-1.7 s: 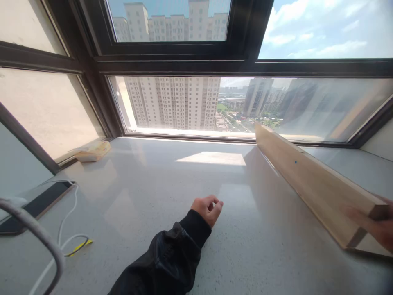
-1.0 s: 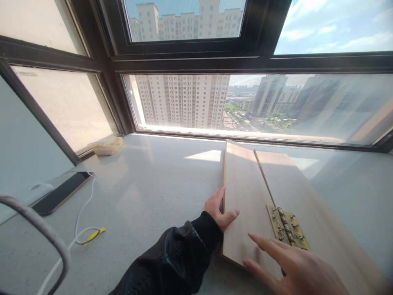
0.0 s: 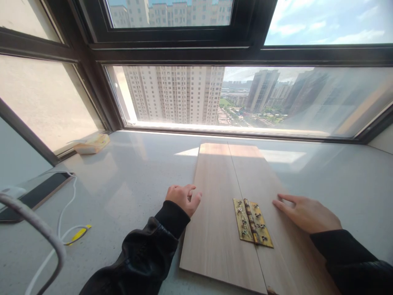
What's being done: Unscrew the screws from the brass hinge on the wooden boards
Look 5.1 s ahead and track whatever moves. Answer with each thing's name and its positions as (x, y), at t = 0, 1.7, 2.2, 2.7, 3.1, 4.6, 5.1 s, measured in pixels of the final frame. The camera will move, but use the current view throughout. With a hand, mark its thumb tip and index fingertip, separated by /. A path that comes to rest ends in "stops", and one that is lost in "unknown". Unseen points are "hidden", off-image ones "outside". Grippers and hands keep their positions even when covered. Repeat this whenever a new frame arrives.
wooden boards joined by a brass hinge: (246, 206) (220, 206) stops
black-handled screwdriver: hidden hidden hidden (277, 185) (243, 191) hidden hidden
left hand: (199, 193)/(196, 189) (180, 187)/(175, 187) (181, 188)/(176, 188) (183, 189)/(179, 188) stops

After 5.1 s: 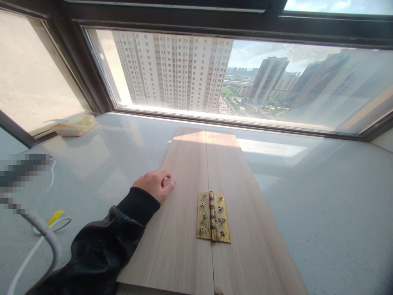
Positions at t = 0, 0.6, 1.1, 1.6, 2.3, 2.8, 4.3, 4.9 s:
black-handled screwdriver: hidden (240, 182) (233, 185) (229, 188) (229, 187) (229, 186) stops

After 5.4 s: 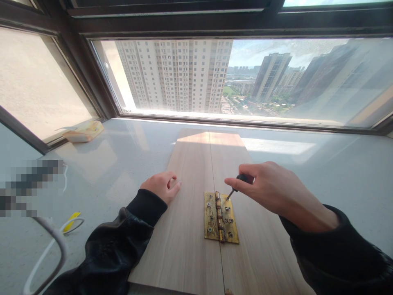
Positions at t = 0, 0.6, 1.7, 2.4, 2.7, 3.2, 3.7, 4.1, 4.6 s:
left hand: (179, 182)/(175, 182) (179, 182)/(174, 184) (180, 183)/(170, 191) (180, 184)/(170, 191) (180, 184)/(170, 191) (180, 185)/(170, 191) (183, 185)/(171, 192) (189, 186)/(172, 194) (189, 183)/(174, 191)
right hand: (226, 177)/(249, 188) (227, 176)/(249, 190) (230, 181)/(252, 194) (231, 182)/(252, 193) (231, 182)/(251, 193) (231, 181)/(252, 194) (232, 180)/(253, 194) (232, 181)/(253, 195) (234, 184)/(250, 193)

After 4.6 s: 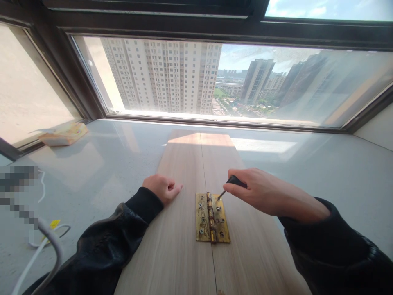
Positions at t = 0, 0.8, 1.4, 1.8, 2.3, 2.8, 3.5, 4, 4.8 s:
right hand: (223, 184)/(238, 191) (220, 180)/(238, 190) (222, 186)/(241, 195) (219, 176)/(240, 193) (223, 186)/(239, 192) (216, 175)/(241, 192) (223, 184)/(236, 190) (224, 178)/(242, 195) (227, 189)/(224, 190)

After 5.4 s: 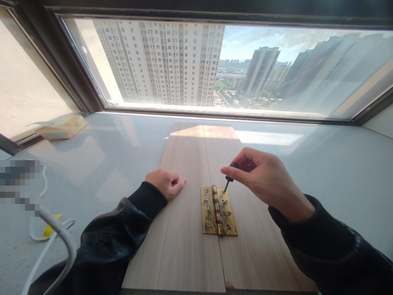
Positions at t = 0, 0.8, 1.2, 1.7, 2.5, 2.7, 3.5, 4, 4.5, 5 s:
black-handled screwdriver: (230, 175) (231, 181) (237, 183) (231, 182) (231, 180) (233, 177) (235, 178) (233, 179) stops
right hand: (221, 169)/(234, 170) (239, 175)/(233, 170) (237, 169)/(239, 183) (234, 172)/(233, 174) (235, 173)/(225, 173) (235, 172)/(232, 164) (241, 167)/(235, 173) (241, 170)/(228, 167) (240, 172)/(231, 166) (240, 165)/(228, 171)

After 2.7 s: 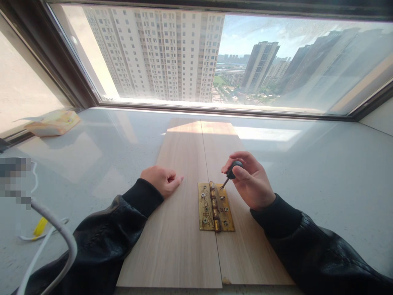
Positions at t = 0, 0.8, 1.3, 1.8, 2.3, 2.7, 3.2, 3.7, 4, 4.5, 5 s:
black-handled screwdriver: (231, 173) (234, 173) (231, 175) (232, 174) (230, 174) (233, 174) (236, 174) (232, 173) (232, 173) (234, 175) (240, 174)
right hand: (234, 167)/(230, 159) (240, 163)/(233, 168) (239, 166)/(226, 163) (238, 167)/(229, 161) (238, 160)/(226, 167) (240, 167)/(231, 163) (249, 155)/(230, 171) (238, 168)/(232, 158) (241, 160)/(228, 167) (244, 165)/(232, 161) (255, 154)/(237, 174)

